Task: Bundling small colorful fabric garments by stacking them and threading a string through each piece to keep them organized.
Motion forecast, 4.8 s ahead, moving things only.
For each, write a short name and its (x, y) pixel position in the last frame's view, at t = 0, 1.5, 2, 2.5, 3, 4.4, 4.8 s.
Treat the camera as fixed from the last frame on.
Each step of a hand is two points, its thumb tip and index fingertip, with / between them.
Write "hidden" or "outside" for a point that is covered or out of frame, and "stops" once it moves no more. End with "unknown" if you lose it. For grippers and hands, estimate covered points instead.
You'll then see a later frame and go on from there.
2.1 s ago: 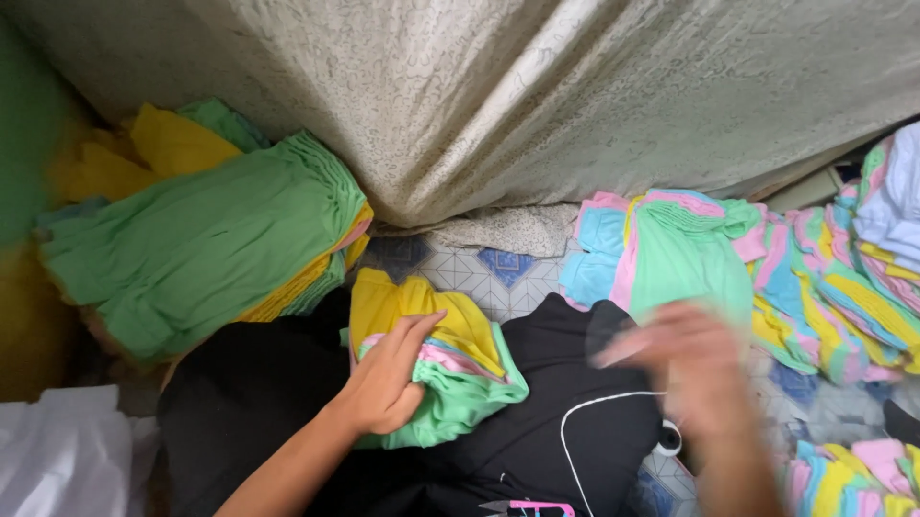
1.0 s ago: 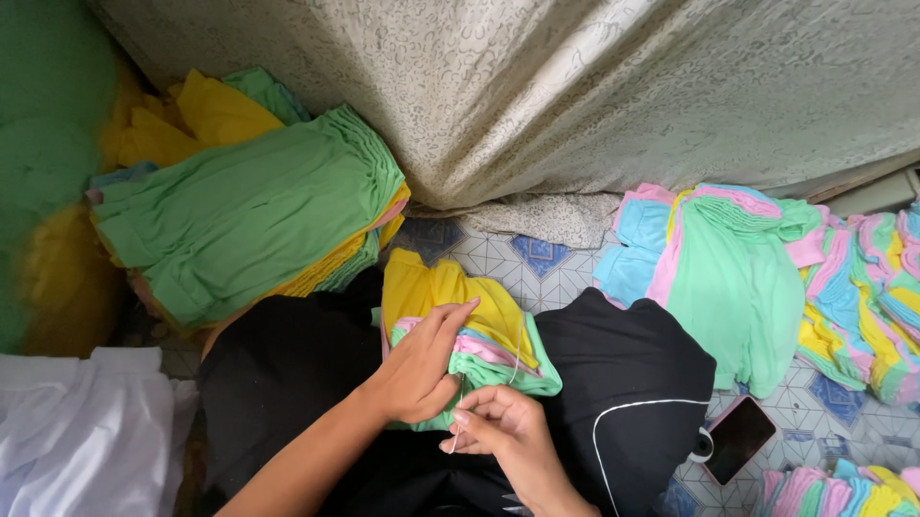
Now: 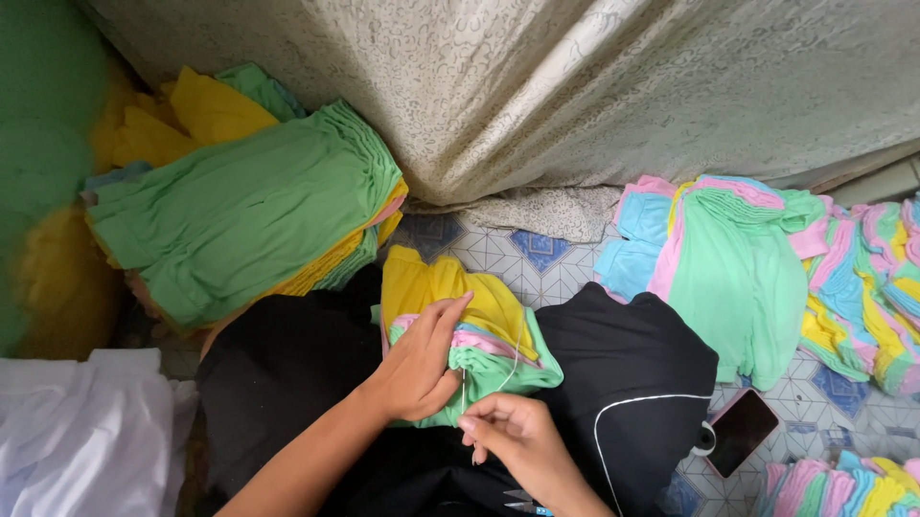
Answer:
bundle of yellow, pink and green garments: (463, 335) (452, 336) stops
white string with needle: (510, 373) (602, 405) (611, 403) (610, 408) (614, 409) stops
left hand: (451, 371)/(465, 296) (455, 372)/(474, 305) (443, 373)/(469, 310) (458, 362)/(474, 318) (450, 378)/(465, 331) (446, 364)/(458, 321) (444, 364)/(456, 320)
right hand: (468, 425)/(461, 428) (479, 370)/(475, 361) (471, 372)/(471, 330) (477, 357)/(480, 362) (479, 369)/(479, 358) (466, 328)/(472, 334) (468, 341)/(473, 341)

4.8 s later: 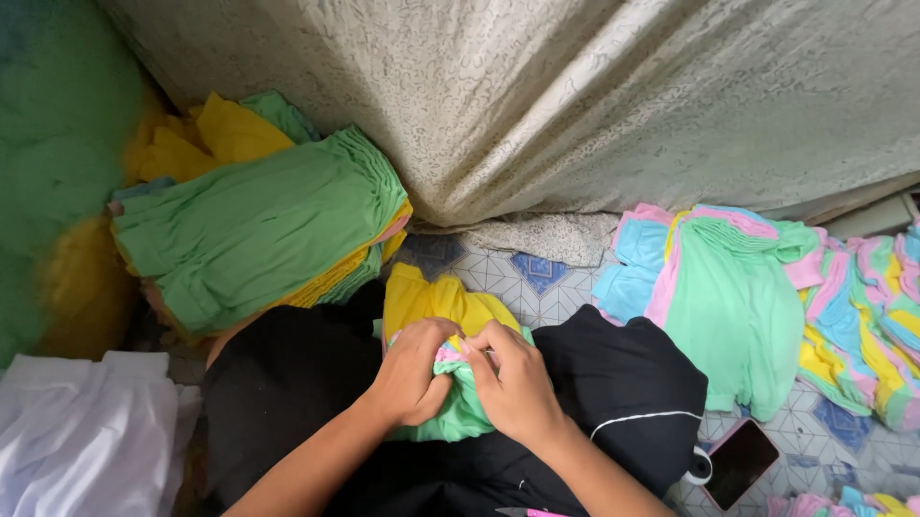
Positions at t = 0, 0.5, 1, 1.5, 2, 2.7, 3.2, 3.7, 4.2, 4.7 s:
white string with needle: (611, 421) (528, 329) (620, 373) (549, 345) (575, 346) (587, 335) (580, 343) (574, 341) (603, 336) (588, 335)
left hand: (445, 377)/(458, 335) (443, 397)/(463, 353) (440, 399)/(460, 354) (436, 373)/(445, 330) (444, 373)/(451, 332) (453, 371)/(457, 336) (449, 365)/(455, 327) (457, 361)/(458, 324) (452, 373)/(461, 340) (452, 373)/(460, 338)
right hand: (469, 355)/(473, 354) (622, 299)/(599, 298) (881, 343)/(914, 318) (563, 335)/(569, 302) (488, 304)/(468, 317) (475, 344)/(512, 352) (495, 366)/(487, 363) (476, 370)/(464, 362) (491, 331)/(485, 327) (469, 360)/(467, 349)

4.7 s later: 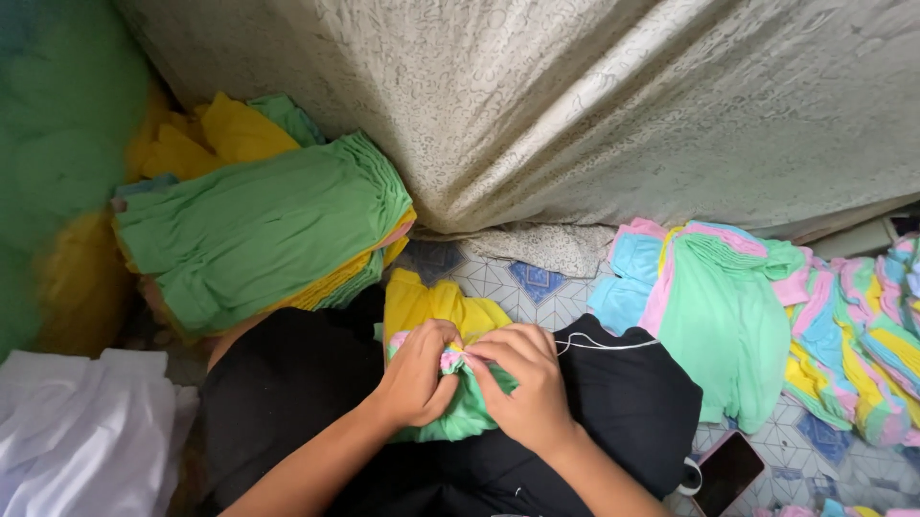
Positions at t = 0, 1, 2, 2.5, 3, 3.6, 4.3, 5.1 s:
white string with needle: (586, 342) (604, 436) (596, 427) (592, 432) (587, 436) (574, 419) (570, 416) (601, 427)
pink thread snips: outside outside outside outside outside (538, 483) (464, 396) (508, 399)
left hand: (451, 376)/(461, 342) (450, 380)/(461, 348) (460, 383)/(467, 351) (438, 361)/(450, 342) (443, 404)/(434, 398) (448, 365)/(454, 371) (447, 361)/(456, 363) (474, 369)/(478, 373)
right hand: (470, 364)/(469, 353) (836, 464)/(845, 443) (481, 385)/(481, 376) unknown

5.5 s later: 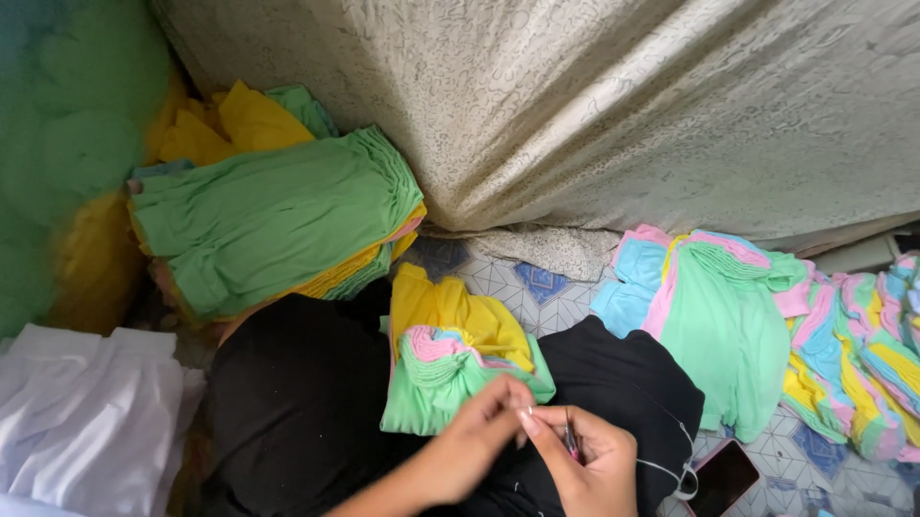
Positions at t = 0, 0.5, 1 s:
white string with needle: (654, 465) (658, 487) (555, 480)
pink thread snips: (572, 439) (567, 478) (604, 481)
left hand: (524, 414)/(530, 419) (532, 449)/(533, 456) (542, 475)/(534, 477)
right hand: (528, 429)/(525, 422) (531, 486)/(538, 482) (543, 505)/(589, 502)

